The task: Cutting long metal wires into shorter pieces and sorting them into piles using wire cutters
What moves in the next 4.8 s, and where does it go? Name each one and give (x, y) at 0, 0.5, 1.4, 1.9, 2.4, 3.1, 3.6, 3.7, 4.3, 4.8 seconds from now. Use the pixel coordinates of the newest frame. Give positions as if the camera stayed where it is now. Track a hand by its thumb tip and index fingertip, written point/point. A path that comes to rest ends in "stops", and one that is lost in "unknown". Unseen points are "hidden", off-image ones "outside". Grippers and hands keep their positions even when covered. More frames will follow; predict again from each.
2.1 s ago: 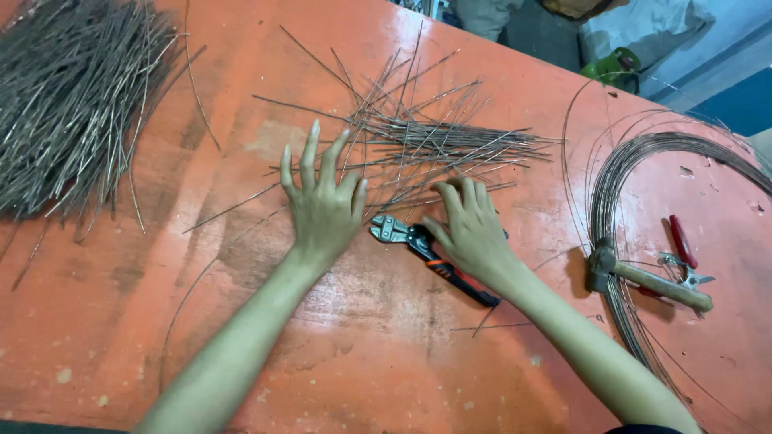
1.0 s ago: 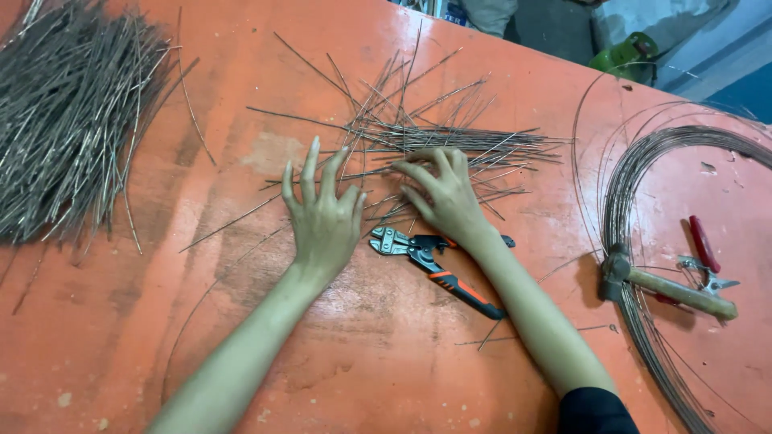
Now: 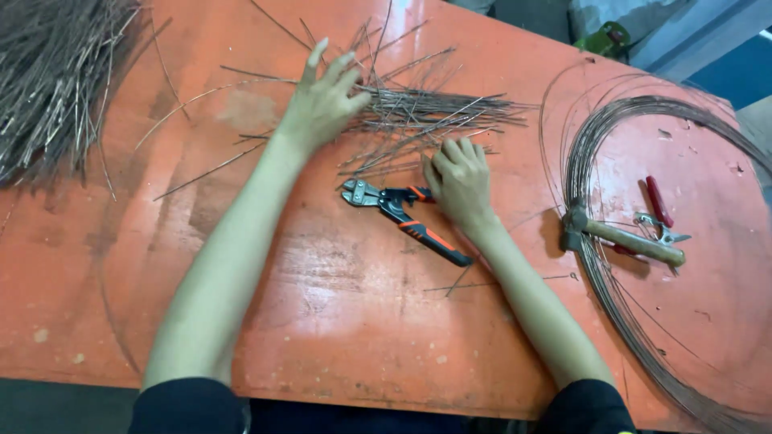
long curved metal wire: (223, 87) (201, 167) (198, 169) (198, 146) (197, 162) (198, 161) (218, 165) stops
left hand: (355, 95)/(359, 98) (343, 143)/(334, 137) (371, 162)/(351, 161) (348, 141)/(322, 150) (356, 153)/(332, 165) (354, 159)/(328, 165) (348, 158)/(324, 162) (355, 164)/(336, 159) (339, 152)/(322, 153) (330, 147)/(315, 150)
right hand: (423, 155)/(439, 170) (464, 149)/(464, 148) (385, 158)/(402, 163) (394, 152)/(399, 142) (405, 155)/(408, 159) (409, 152)/(422, 168) (420, 155)/(454, 157) (417, 156)/(448, 160) (413, 148)/(447, 156) (413, 141)/(435, 150)

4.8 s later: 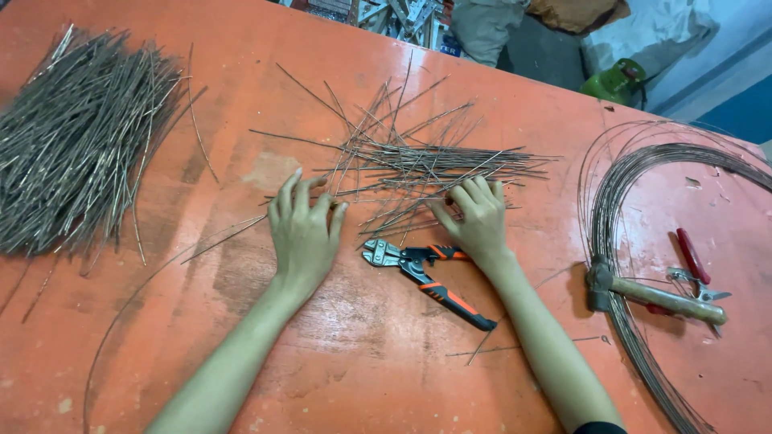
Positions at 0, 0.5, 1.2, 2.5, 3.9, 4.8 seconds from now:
long curved metal wire: (235, 224) (238, 229) (240, 254) (256, 244) (252, 251) (246, 230)
left hand: (346, 204)/(332, 207) (353, 210)/(341, 213) (374, 225)/(363, 231) (365, 220)/(355, 224) (364, 224)/(348, 233) (348, 210)/(333, 215)
right hand: (429, 197)/(451, 206) (430, 200)/(464, 212) (394, 220)/(423, 166) (396, 216)/(448, 150) (396, 218)/(436, 170) (426, 229)/(439, 190)

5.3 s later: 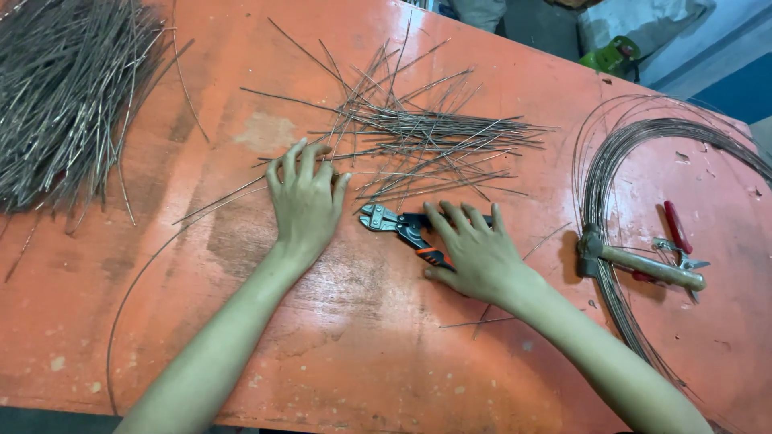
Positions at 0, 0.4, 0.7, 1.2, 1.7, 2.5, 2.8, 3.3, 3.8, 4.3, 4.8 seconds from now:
orange and black wire cutters: (413, 229) (413, 229) (418, 220) (412, 205) (406, 207) (413, 204) (408, 209) (414, 213) (409, 214) (415, 232) (412, 235)
long curved metal wire: (238, 194) (237, 198) (239, 198) (234, 199) (224, 207) (239, 201) (241, 199) (233, 200) (223, 191) (219, 203) (234, 235)
left hand: (349, 175)/(332, 180) (351, 175)/(334, 179) (350, 170)/(333, 172) (346, 169)/(328, 173) (339, 154)/(322, 158) (368, 153)/(350, 160) (368, 154)/(350, 160) (379, 156)/(361, 157) (377, 159)/(360, 153) (370, 166)/(370, 150) (417, 208)/(427, 189)
right hand: (423, 274)/(426, 206) (438, 278)/(441, 208) (448, 234)/(445, 211) (429, 246)/(417, 234) (412, 254)/(404, 240) (419, 246)/(416, 238) (407, 249)/(405, 242) (407, 246)/(407, 245) (415, 259)/(413, 252) (417, 275)/(446, 222) (427, 213)/(438, 182)

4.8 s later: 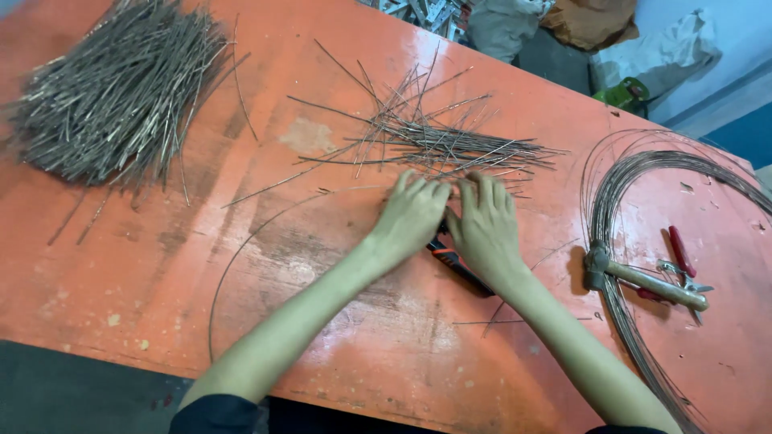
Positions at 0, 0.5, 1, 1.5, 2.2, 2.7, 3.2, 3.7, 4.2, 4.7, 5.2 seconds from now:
long curved metal wire: (271, 218) (316, 224) (292, 176) (304, 172) (294, 171) (283, 180) (283, 184) (284, 179) (285, 172) stops
left hand: (437, 208)/(447, 191) (384, 160)/(392, 150) (406, 171)/(403, 160) (414, 188)/(412, 191) (406, 167)/(402, 167) (420, 182)/(412, 183) (421, 184)/(408, 190) (414, 179)/(401, 186) (403, 171)/(390, 171) (413, 180)/(400, 183) (410, 178)/(400, 180)
right hand: (447, 212)/(458, 184) (512, 182)/(524, 198) (510, 189)/(521, 194) (432, 188)/(457, 201) (441, 176)/(463, 175) (435, 185)/(459, 191) (429, 188)/(457, 188) (442, 184)/(463, 192) (440, 179)/(455, 183) (442, 183)/(453, 185) (456, 180)/(461, 190)

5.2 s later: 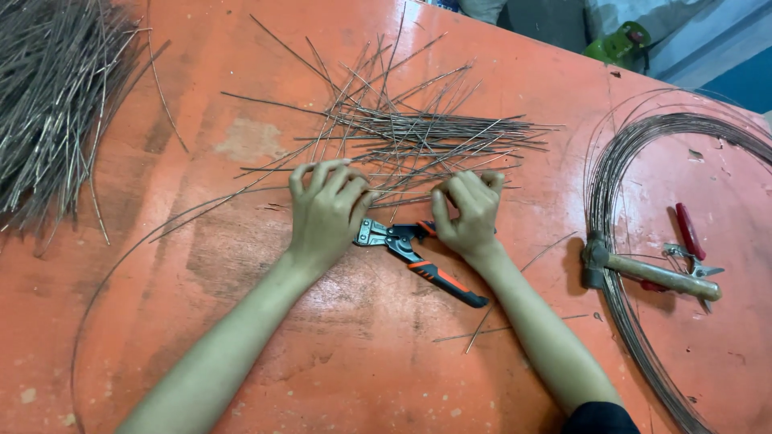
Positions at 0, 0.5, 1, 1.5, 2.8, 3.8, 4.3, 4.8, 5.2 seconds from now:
long curved metal wire: (217, 200) (214, 205) (207, 193) (202, 216) (210, 201) (225, 206) (239, 201) (253, 219) (248, 220)
left hand: (377, 190)/(366, 192) (385, 197)/(377, 193) (365, 179)/(358, 182) (403, 209)/(391, 204) (387, 208)/(379, 211) (372, 188)/(367, 170) (375, 183)/(351, 193) (353, 204)/(344, 199) (351, 210)/(344, 214)
right hand: (433, 189)/(439, 199) (427, 189)/(436, 196) (425, 188)/(428, 177) (414, 206)/(418, 201) (407, 212)/(415, 199) (421, 185)/(437, 193) (420, 185)/(434, 193) (451, 173)/(464, 196) (439, 180)/(459, 201)

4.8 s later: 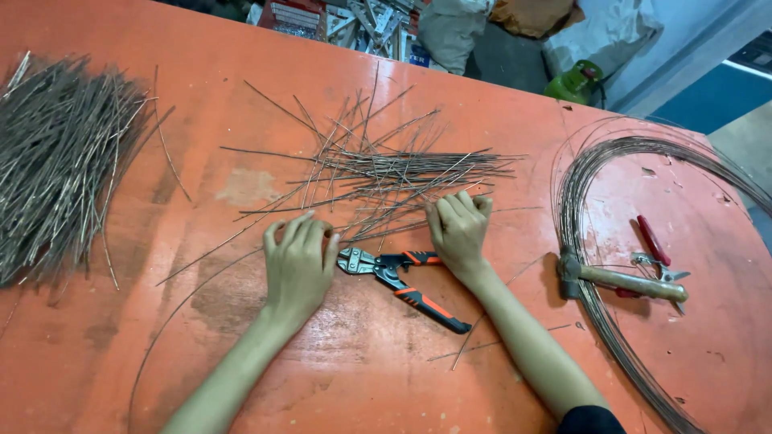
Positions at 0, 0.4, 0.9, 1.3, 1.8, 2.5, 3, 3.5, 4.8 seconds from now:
left hand: (339, 236)/(331, 232) (337, 241)/(331, 246) (336, 237)/(335, 233) (335, 244)/(334, 238) (323, 233)/(316, 228) (323, 240)/(323, 220) (341, 240)/(332, 220) (336, 235)/(333, 230) (340, 233)/(329, 238)
right hand: (425, 201)/(439, 222) (415, 209)/(434, 227) (398, 219)/(414, 222) (399, 228)/(424, 232) (410, 209)/(418, 208) (403, 212)/(422, 223) (404, 203)/(436, 170) (389, 218)/(417, 165) (376, 226)/(422, 163)

